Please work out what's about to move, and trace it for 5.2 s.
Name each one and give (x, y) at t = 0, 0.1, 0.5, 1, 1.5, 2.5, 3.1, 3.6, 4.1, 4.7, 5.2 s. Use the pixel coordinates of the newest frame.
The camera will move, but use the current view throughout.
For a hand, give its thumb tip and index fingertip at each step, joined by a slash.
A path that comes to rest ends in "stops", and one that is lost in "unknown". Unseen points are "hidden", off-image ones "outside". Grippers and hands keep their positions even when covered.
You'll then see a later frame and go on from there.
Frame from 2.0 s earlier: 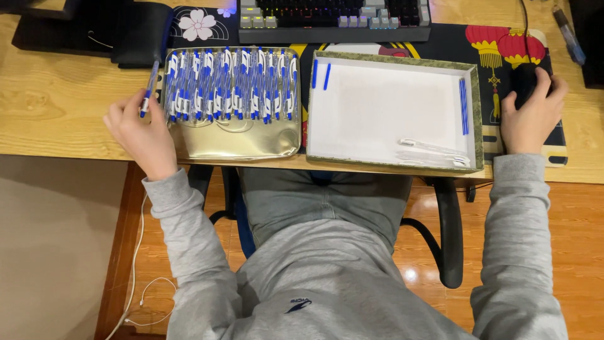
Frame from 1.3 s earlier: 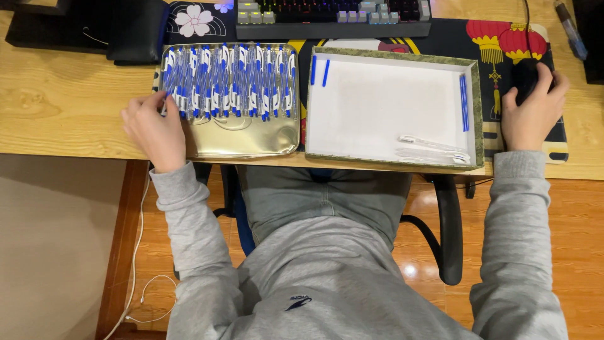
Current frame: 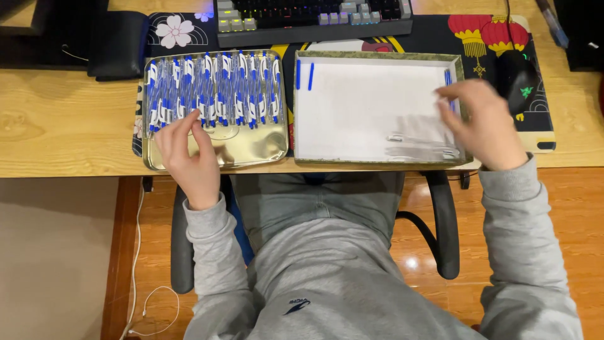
clear pen barrel with white clip: (420, 143) (420, 143) (420, 144) (421, 142) (415, 137) (373, 143) (303, 142) (296, 139) (294, 136) (277, 137) (303, 156)
left hand: (194, 123)/(197, 112) (198, 124)/(202, 113) (206, 125)/(209, 114) (218, 124)/(223, 113) (231, 127)/(234, 115) (292, 148)/(297, 135) (297, 154)/(302, 136) (292, 149)/(297, 132) (288, 147)/(292, 129) (285, 149)/(275, 131) (313, 158)/(320, 137)
right hand: (440, 105)/(438, 95) (403, 142)/(399, 127) (402, 150)/(400, 137) (402, 144)/(400, 136) (397, 138)/(394, 133) (376, 147)/(375, 133) (375, 119)/(387, 90) (330, 151)/(324, 138) (305, 159)/(306, 157) (312, 142)/(314, 139) (324, 146)/(315, 144)

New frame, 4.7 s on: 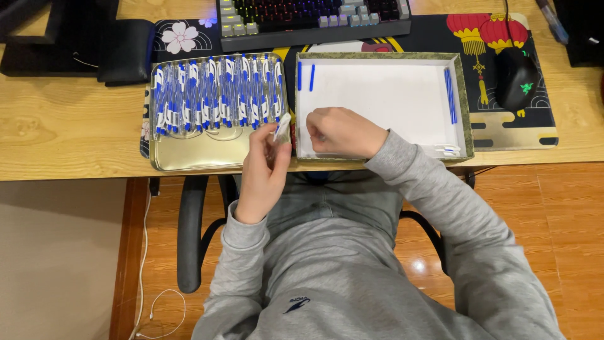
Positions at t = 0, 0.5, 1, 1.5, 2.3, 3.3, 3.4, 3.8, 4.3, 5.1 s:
clear pen barrel with white clip: (278, 135) (305, 153) (304, 154) (302, 151) (306, 153) (306, 154) (307, 154) (306, 154) (306, 156) (300, 154)
thin blue ink refill: hidden hidden hidden hidden hidden hidden hidden hidden (422, 102) (401, 101)
left hand: (286, 146)/(276, 129) (313, 154)/(320, 133) (310, 156)/(311, 141) (308, 153)/(310, 141) (312, 157)/(315, 145) (313, 156)/(316, 148) (315, 158)/(318, 149) (312, 157)/(315, 147) (313, 159)/(316, 149) (308, 156)/(316, 143)
right hand: (313, 140)/(315, 137) (324, 141)/(315, 140) (319, 140)/(317, 139) (324, 119)/(317, 104) (420, 148)/(420, 144) (455, 89)/(452, 93) (484, 60)/(479, 82) (425, 88)/(438, 107) (414, 99)/(414, 88) (403, 109)/(411, 104)

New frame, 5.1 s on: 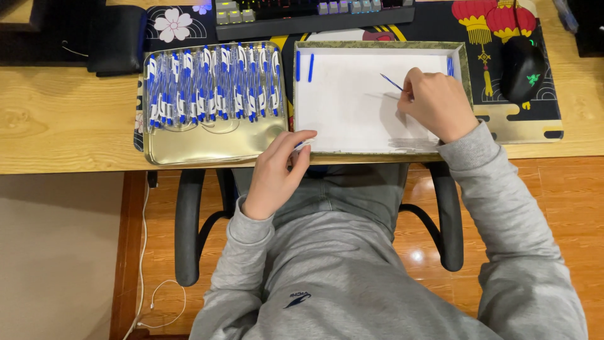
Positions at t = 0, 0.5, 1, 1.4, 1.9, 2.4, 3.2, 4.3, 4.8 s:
clear pen barrel with white clip: (298, 146) (303, 154) (300, 155) (300, 151) (291, 149) (286, 150) (304, 154) (304, 159) (312, 169)
thin blue ink refill: (404, 91) (353, 143) (349, 143) (336, 135) (308, 138) hidden hidden hidden hidden
short blue pen plunger: (311, 67) (311, 67) (311, 67) (311, 67) (311, 67) (320, 80) (328, 141) (317, 153) (319, 154)
left hand: (306, 148)/(315, 135) (317, 152)/(321, 148) (315, 151)/(320, 145) (315, 149)/(316, 140) (304, 146)/(306, 135) (301, 145)/(302, 137) (316, 152)/(318, 142) (319, 156)/(320, 146) (330, 167)/(332, 157)
right hand: (405, 99)/(414, 95) (367, 139)/(361, 136) (361, 144)/(353, 140) (338, 91)/(316, 84) (314, 64)/(299, 60) (336, 81)/(331, 83) (322, 148)/(322, 138) (320, 156)/(323, 151) (342, 163)/(334, 167)

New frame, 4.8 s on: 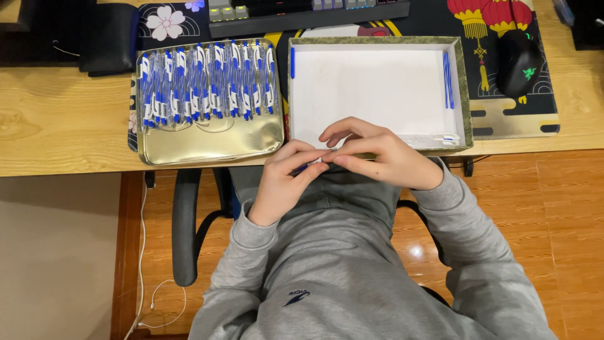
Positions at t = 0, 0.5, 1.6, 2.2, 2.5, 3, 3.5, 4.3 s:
clear pen barrel with white clip: (307, 165) (311, 156) (299, 147) (298, 153) (302, 154) (294, 154) (270, 161) (152, 127)
short blue pen plunger: (315, 150) (317, 151) (303, 133) (305, 143) (306, 148) (301, 141) (274, 163) hidden
left hand: (326, 164)/(328, 153) (313, 155)/(323, 149) (304, 148)/(296, 113) (293, 146)/(307, 145) (312, 157)/(310, 130) (309, 153)/(313, 145) (261, 145)/(273, 177) (162, 130)/(169, 108)
right hand: (337, 159)/(330, 164) (387, 139)/(371, 124) (498, 60)/(531, 35) (501, 67)/(526, 38) stops

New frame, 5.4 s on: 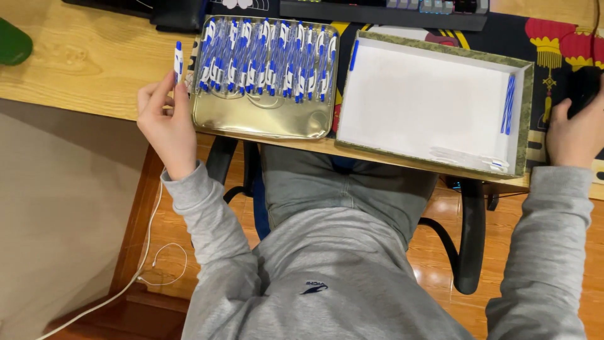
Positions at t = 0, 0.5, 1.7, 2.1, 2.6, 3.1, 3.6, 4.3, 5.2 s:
clear pen barrel with white clip: (177, 76) (203, 56) (215, 56) stops
clear pen barrel with white clip: hidden hidden (467, 157) (467, 157) (465, 157) (468, 146) (432, 139) (347, 130) (303, 123)
left hand: (182, 85)/(175, 71) (209, 58)/(208, 46) (240, 84)/(244, 76) (256, 89)/(263, 79) (257, 90)/(265, 80) (258, 89)/(265, 79) (355, 136)/(358, 118) (319, 130)/(320, 120) (305, 114)/(318, 111)
right hand: (569, 100)/outside (566, 103)/(603, 77) (569, 99)/outside (482, 123)/(477, 119) (452, 159)/(447, 153) (457, 148)/(454, 142) (454, 142)/(455, 131) (396, 129)/(384, 111) (373, 113)/(376, 79)

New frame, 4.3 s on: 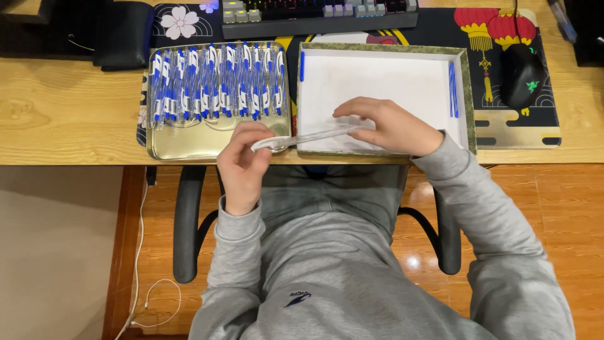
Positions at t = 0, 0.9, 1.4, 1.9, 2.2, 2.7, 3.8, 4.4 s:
clear pen barrel with white clip: (302, 139) (260, 138) (272, 145) (273, 144) (274, 143) (275, 144) (283, 146) (300, 153)
thin blue ink refill: hidden hidden hidden hidden (450, 84) (431, 87) (450, 89) (450, 89)
left hand: (271, 144)/(272, 133) (258, 130)/(271, 125) (273, 135)/(285, 130) (275, 136)/(287, 131) (276, 136)/(288, 134) (278, 136)/(290, 134) (263, 128)/(271, 118) (303, 140)/(312, 133)
right hand: (349, 130)/(335, 114) (329, 117)/(326, 84) (396, 105)/(419, 82) (406, 102)/(429, 82) (426, 87)/(442, 88) (423, 91)/(422, 76) (387, 110)/(384, 105) (309, 149)/(308, 147)

